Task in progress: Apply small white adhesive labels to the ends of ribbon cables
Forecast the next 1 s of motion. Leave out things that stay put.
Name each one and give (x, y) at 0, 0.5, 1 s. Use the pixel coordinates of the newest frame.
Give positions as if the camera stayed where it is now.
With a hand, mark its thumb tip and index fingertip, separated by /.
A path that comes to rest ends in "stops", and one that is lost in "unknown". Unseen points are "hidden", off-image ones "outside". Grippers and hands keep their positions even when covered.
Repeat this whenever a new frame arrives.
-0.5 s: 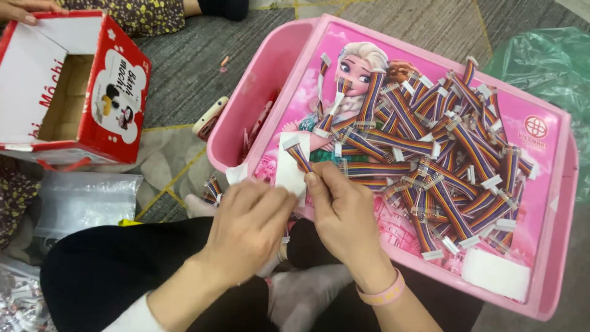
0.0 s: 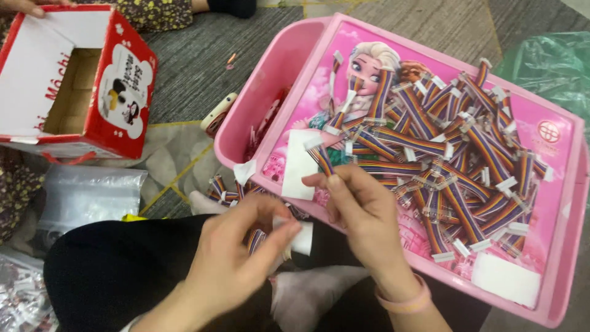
rainbow ribbon cable: (326, 166) (333, 197) (306, 208)
left hand: (293, 241)/(289, 228) (287, 237)/(297, 233) (310, 235)/(297, 248)
right hand: (327, 186)/(317, 182) (341, 221)/(324, 222) (317, 248)/(304, 221)

